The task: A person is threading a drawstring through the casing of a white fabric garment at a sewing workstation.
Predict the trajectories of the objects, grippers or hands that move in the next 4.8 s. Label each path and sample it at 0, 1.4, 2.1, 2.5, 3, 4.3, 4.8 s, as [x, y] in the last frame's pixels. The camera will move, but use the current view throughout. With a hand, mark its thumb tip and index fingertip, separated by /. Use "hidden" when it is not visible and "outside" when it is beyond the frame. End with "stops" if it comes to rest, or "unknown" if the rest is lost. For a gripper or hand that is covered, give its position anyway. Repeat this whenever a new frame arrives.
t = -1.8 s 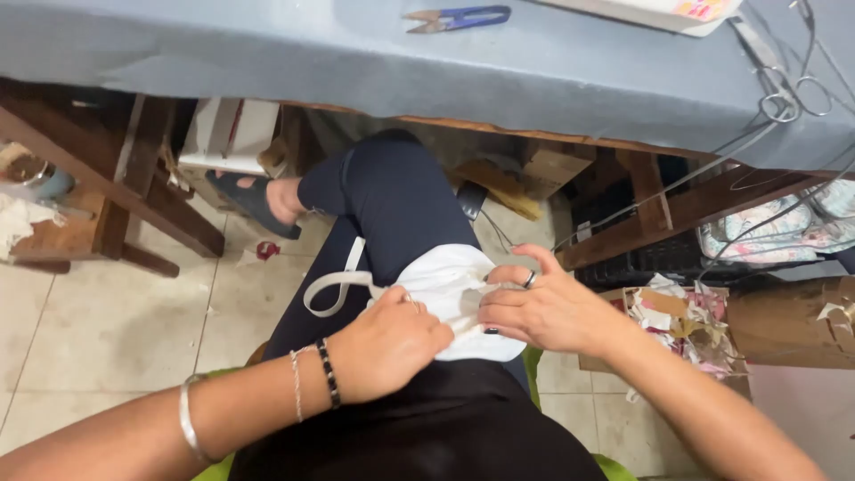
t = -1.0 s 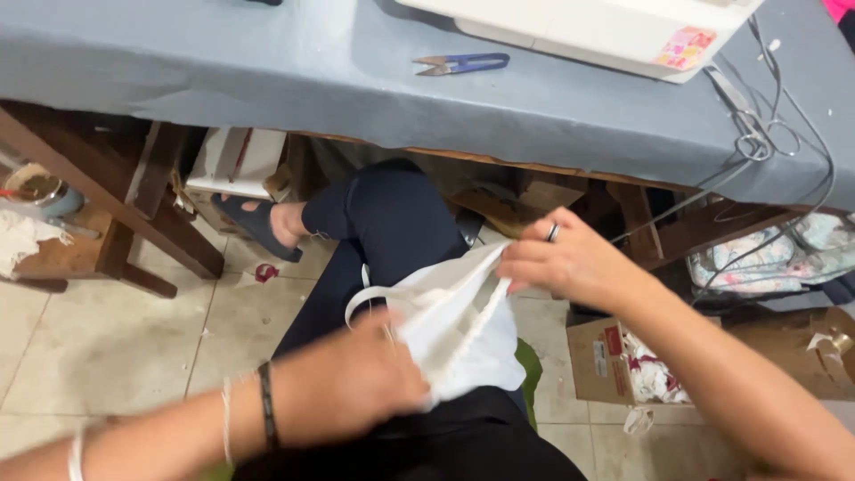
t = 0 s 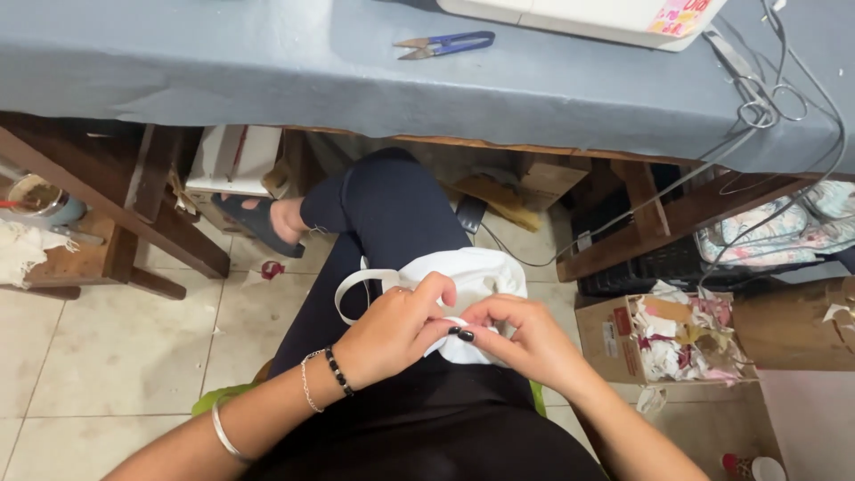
white fabric garment: [468, 291] [455, 314] [456, 304] [454, 307] stops
left hand: [448, 326]/[449, 307] [447, 324]/[444, 326] [455, 307]/[450, 329] [432, 324]/[441, 323] [411, 361]/[424, 367] [449, 347]/[454, 352] [455, 370]/[456, 359]
right hand: [463, 339]/[461, 330] [471, 340]/[464, 329] [460, 325]/[471, 305] [475, 316]/[472, 307] [469, 370]/[472, 354] [487, 338]/[485, 345] [463, 376]/[469, 356]

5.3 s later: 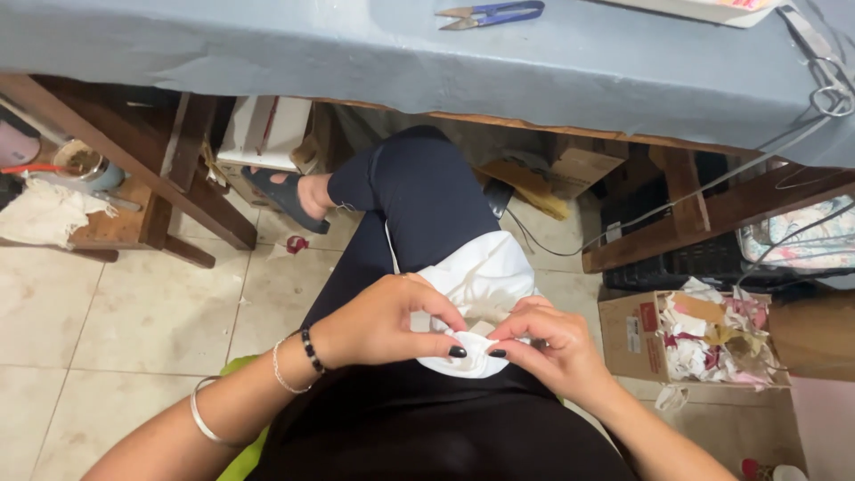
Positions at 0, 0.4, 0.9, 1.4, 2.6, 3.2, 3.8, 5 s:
left hand: [461, 350]/[464, 338] [457, 360]/[453, 367] [470, 358]/[425, 321] [457, 351]/[446, 312] [461, 369]/[456, 373] [426, 344]/[417, 358] [430, 343]/[417, 356] [437, 338]/[462, 335]
right hand: [492, 349]/[491, 341] [482, 357]/[490, 351] [503, 344]/[499, 344] [506, 348]/[505, 350] [486, 370]/[483, 364] [529, 356]/[532, 346] [495, 360]/[494, 343] [489, 339]/[483, 340]

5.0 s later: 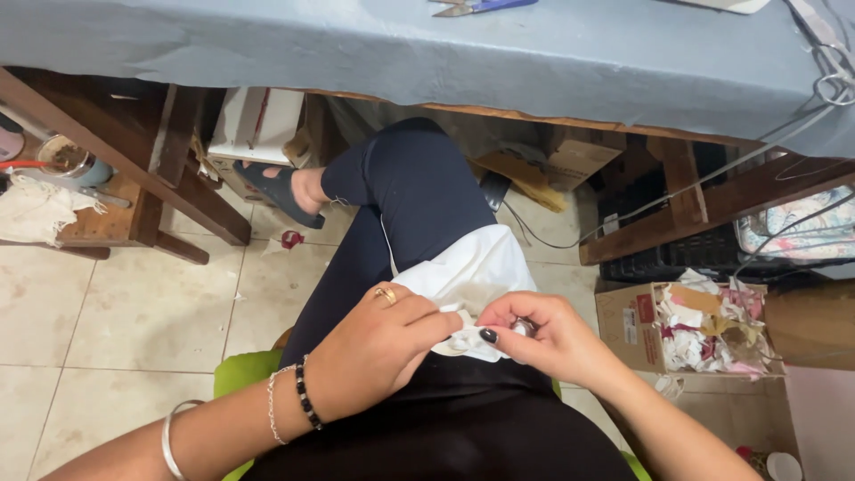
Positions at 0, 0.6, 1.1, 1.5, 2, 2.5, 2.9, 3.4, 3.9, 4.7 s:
left hand: [433, 332]/[459, 329] [427, 333]/[427, 339] [455, 340]/[440, 337] [446, 344]/[442, 353] [446, 335]/[443, 317] [403, 344]/[408, 350] [374, 301]/[380, 326] [415, 338]/[429, 337] [369, 297]/[372, 311] [378, 314]/[371, 331]
right hand: [486, 332]/[480, 333] [492, 344]/[487, 330] [470, 339]/[468, 329] [481, 318]/[479, 320] [465, 343]/[466, 331] [506, 361]/[498, 339] [533, 330]/[539, 299] [484, 332]/[487, 317] [557, 329]/[562, 281] [535, 346]/[552, 304]

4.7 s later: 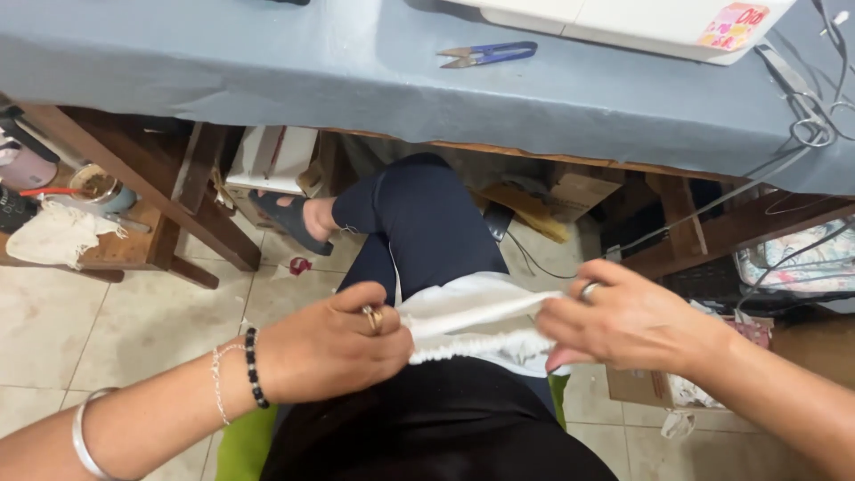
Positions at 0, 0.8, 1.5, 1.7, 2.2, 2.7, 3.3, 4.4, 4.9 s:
white fabric garment: [478, 321] [467, 325] [484, 324] [480, 323] [477, 310] [479, 309] [480, 308] [463, 319] [493, 382]
white flat drawstring: [397, 274] [388, 285] [384, 288] [382, 302] [388, 288] [389, 282] [386, 281] [392, 259] [404, 355]
left hand: [390, 329]/[383, 347] [421, 361]/[424, 356] [403, 356]/[389, 364] [423, 353]/[416, 353] [422, 344]/[425, 325] [438, 342]/[429, 350] [440, 340]/[437, 355] [443, 295]/[429, 315] [469, 432]/[478, 433]
right hand: [540, 366]/[556, 325] [559, 342]/[505, 346] [577, 354]/[558, 350] [511, 379]/[508, 358] [467, 332]/[466, 325] [461, 345]/[456, 343] [456, 344]/[454, 336] [474, 294]/[480, 295] unknown

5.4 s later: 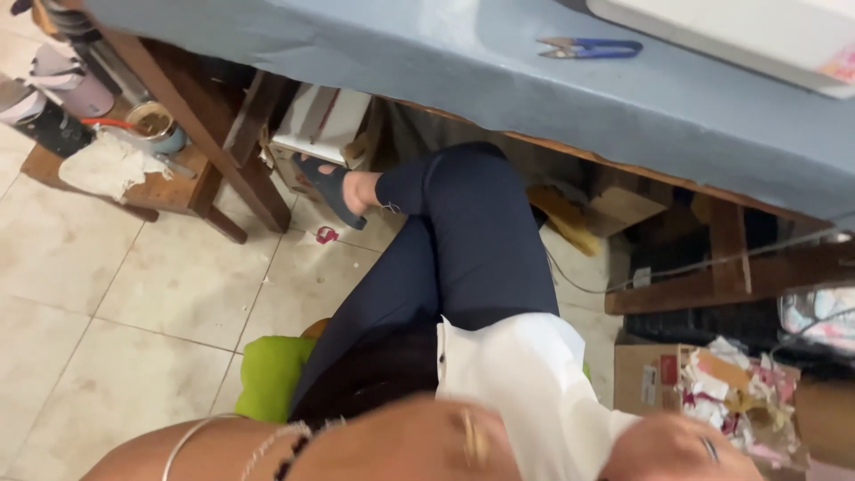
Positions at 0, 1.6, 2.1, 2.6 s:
white fabric garment: [528, 390] [572, 409] [556, 398] [543, 396]
left hand: outside [389, 446]/[360, 458] outside/[493, 443] outside/[446, 469]

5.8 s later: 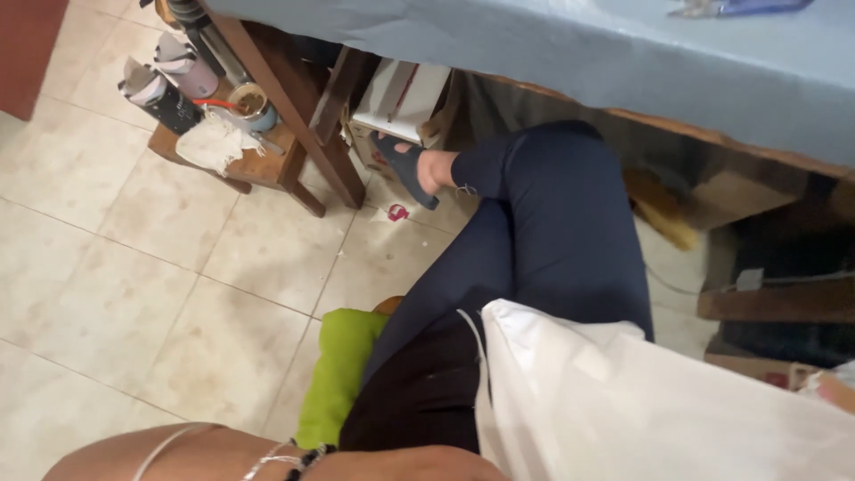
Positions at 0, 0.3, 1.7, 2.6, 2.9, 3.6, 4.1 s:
white fabric garment: hidden [627, 398] [577, 253] [578, 245] [575, 239] stops
white flat drawstring: hidden [470, 322] [506, 221] [493, 226] [483, 214] [460, 187] hidden

